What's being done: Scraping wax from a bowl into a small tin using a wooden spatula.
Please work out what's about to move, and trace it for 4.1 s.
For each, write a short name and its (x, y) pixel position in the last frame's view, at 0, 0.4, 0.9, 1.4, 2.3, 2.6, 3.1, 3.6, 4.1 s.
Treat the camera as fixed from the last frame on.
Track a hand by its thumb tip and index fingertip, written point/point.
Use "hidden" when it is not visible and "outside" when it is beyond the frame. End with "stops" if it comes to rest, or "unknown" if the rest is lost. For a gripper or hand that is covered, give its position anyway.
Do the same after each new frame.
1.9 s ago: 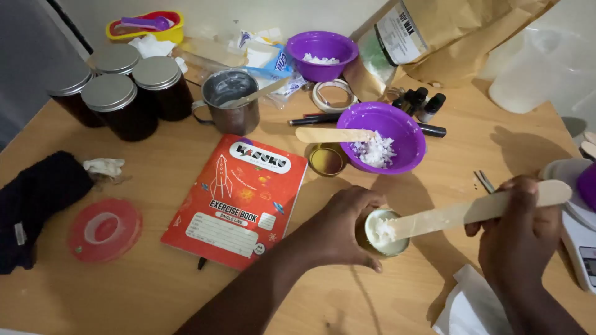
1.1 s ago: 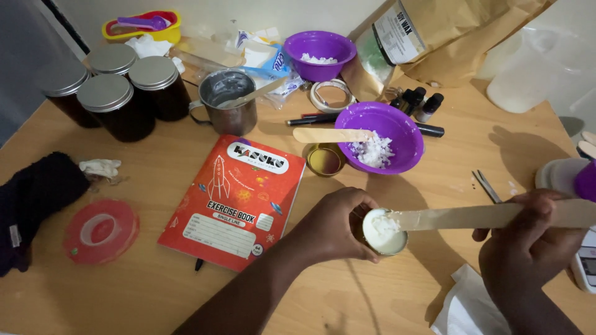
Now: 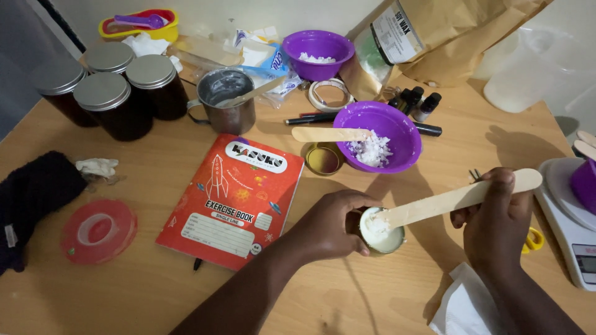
long wooden spatula: (456, 200) (444, 198) (493, 223) (497, 239) (484, 206) (474, 202) (455, 198) (456, 199) (498, 231)
left hand: (361, 255)/(382, 211) (351, 238)/(388, 199) (379, 263)/(376, 211) (376, 261)/(378, 209) (373, 262)/(385, 212) (373, 262)/(385, 213) (368, 259)/(384, 204) (365, 255)/(386, 189) (377, 265)/(378, 210)
right hand: (505, 170)/(488, 182) (492, 168)/(473, 177) (550, 209)/(515, 219) (551, 232)/(519, 228) (538, 186)/(522, 190) (526, 177)/(504, 186) (505, 166)/(484, 178) (506, 170)/(482, 178) (566, 222)/(521, 232)

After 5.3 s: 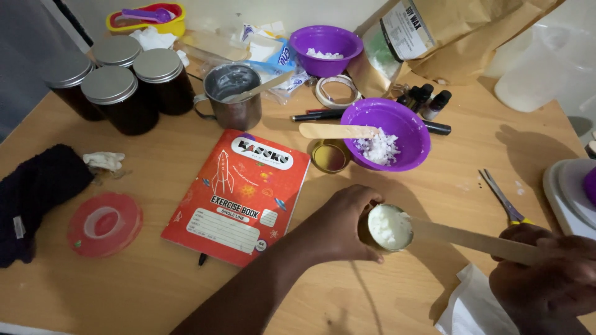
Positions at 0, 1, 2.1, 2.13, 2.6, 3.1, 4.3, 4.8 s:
long wooden spatula: (503, 248) (499, 209) (458, 197) (463, 197) (504, 236) (506, 235) (474, 198) (490, 207)
left hand: (381, 264)/(381, 204) (377, 261)/(385, 202) (374, 254)/(395, 184) (377, 255)/(394, 183) (386, 265)/(382, 210) (384, 263)/(384, 210) (374, 261)/(386, 206) (369, 254)/(390, 179)
right hand: (584, 252)/(539, 273) (552, 194)/(541, 196) (505, 167)/(485, 177) (514, 168)/(492, 177) (582, 231)/(536, 243) (558, 222)/(519, 243) (526, 173)/(507, 184) (542, 182)/(527, 191)

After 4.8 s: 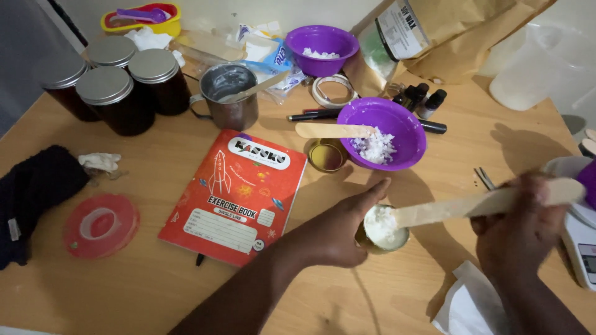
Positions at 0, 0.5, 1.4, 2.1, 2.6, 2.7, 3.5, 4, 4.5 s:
long wooden spatula: (484, 205) (499, 244) (485, 205) (458, 196) (497, 244) (497, 247) (487, 205) (462, 197) (480, 207)
left hand: (366, 252)/(386, 178) (379, 261)/(376, 209) (372, 260)/(382, 203) (362, 244)/(381, 179) (379, 262)/(374, 207) (380, 260)/(372, 206) (378, 259)/(381, 207) (371, 257)/(382, 206) (372, 261)/(387, 193)
right hand: (535, 180)/(521, 189) (558, 236)/(522, 239) (535, 187)/(521, 193) (507, 167)/(486, 178) (549, 235)/(500, 266) (543, 233)/(505, 256) (533, 184)/(525, 191) (509, 168)/(489, 183) (529, 181)/(508, 193)

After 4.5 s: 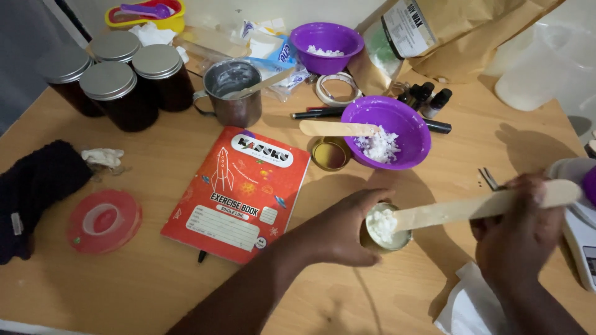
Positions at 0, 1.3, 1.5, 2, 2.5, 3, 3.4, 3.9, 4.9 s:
long wooden spatula: (484, 207) (500, 217) (494, 210) (476, 197) (461, 199) (508, 215) (510, 224) (504, 207) (453, 195)
left hand: (375, 259)/(390, 192) (375, 253)/(378, 206) (373, 254)/(380, 204) (362, 248)/(383, 199) (364, 244)/(389, 192) (377, 253)/(379, 201) (380, 253)/(379, 202) (380, 253)/(380, 204) (379, 247)/(383, 189)
right hand: (535, 181)/(513, 193) (545, 210)/(544, 211) (540, 200)/(535, 201) (523, 178)/(509, 187) (508, 172)/(492, 182) (570, 200)/(541, 214) (569, 210)/(525, 225) (547, 189)/(543, 195) (499, 168)/(479, 175)

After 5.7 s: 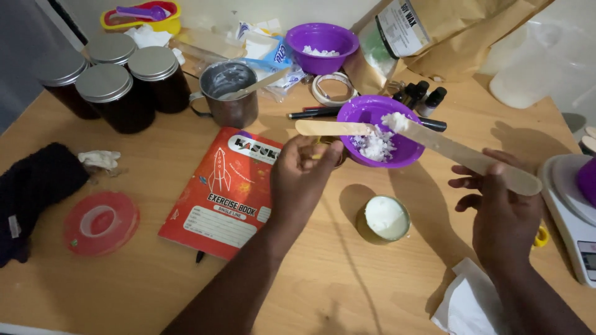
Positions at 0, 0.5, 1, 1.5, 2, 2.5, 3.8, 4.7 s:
long wooden spatula: (462, 154) (436, 153) (424, 160) (459, 164) (502, 187) (497, 211) (490, 200) (462, 198)
small round tin of white wax: (384, 220) (384, 220) (384, 220) (384, 220) (384, 220) (382, 224) (394, 237) (394, 237)
left hand: (339, 147)/(319, 143) (312, 136)/(322, 147) (314, 143)/(323, 139) (314, 144)/(320, 137) (369, 198)/(343, 154) (374, 255)/(377, 200) (384, 270)/(400, 220) (383, 272)/(396, 220)
right hand: (496, 163)/(483, 154) (451, 176)/(440, 159) (435, 187)/(428, 173) (481, 188)/(469, 179) (576, 186)/(570, 185) (567, 205)/(550, 203) (548, 164)/(517, 185) (512, 162)/(491, 176)

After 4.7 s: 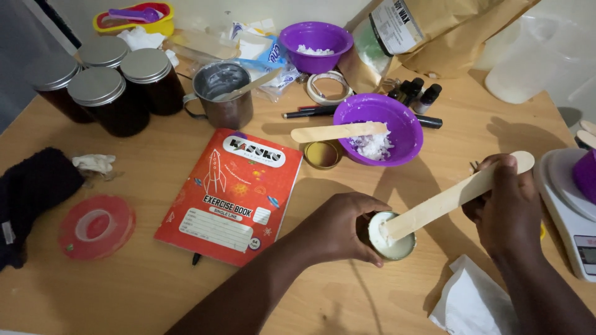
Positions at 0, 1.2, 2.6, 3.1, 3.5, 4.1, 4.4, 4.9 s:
long wooden spatula: (457, 195) (491, 210) (492, 197) (488, 192) (481, 189) (466, 188) (457, 188) (445, 188)
right hand: (507, 159)/(486, 173) (549, 200)/(549, 209) (554, 180)/(522, 188) (548, 171)/(523, 177) (539, 167)/(514, 175) (521, 161)/(493, 168) (509, 157)/(483, 165) (494, 155)/(468, 162)

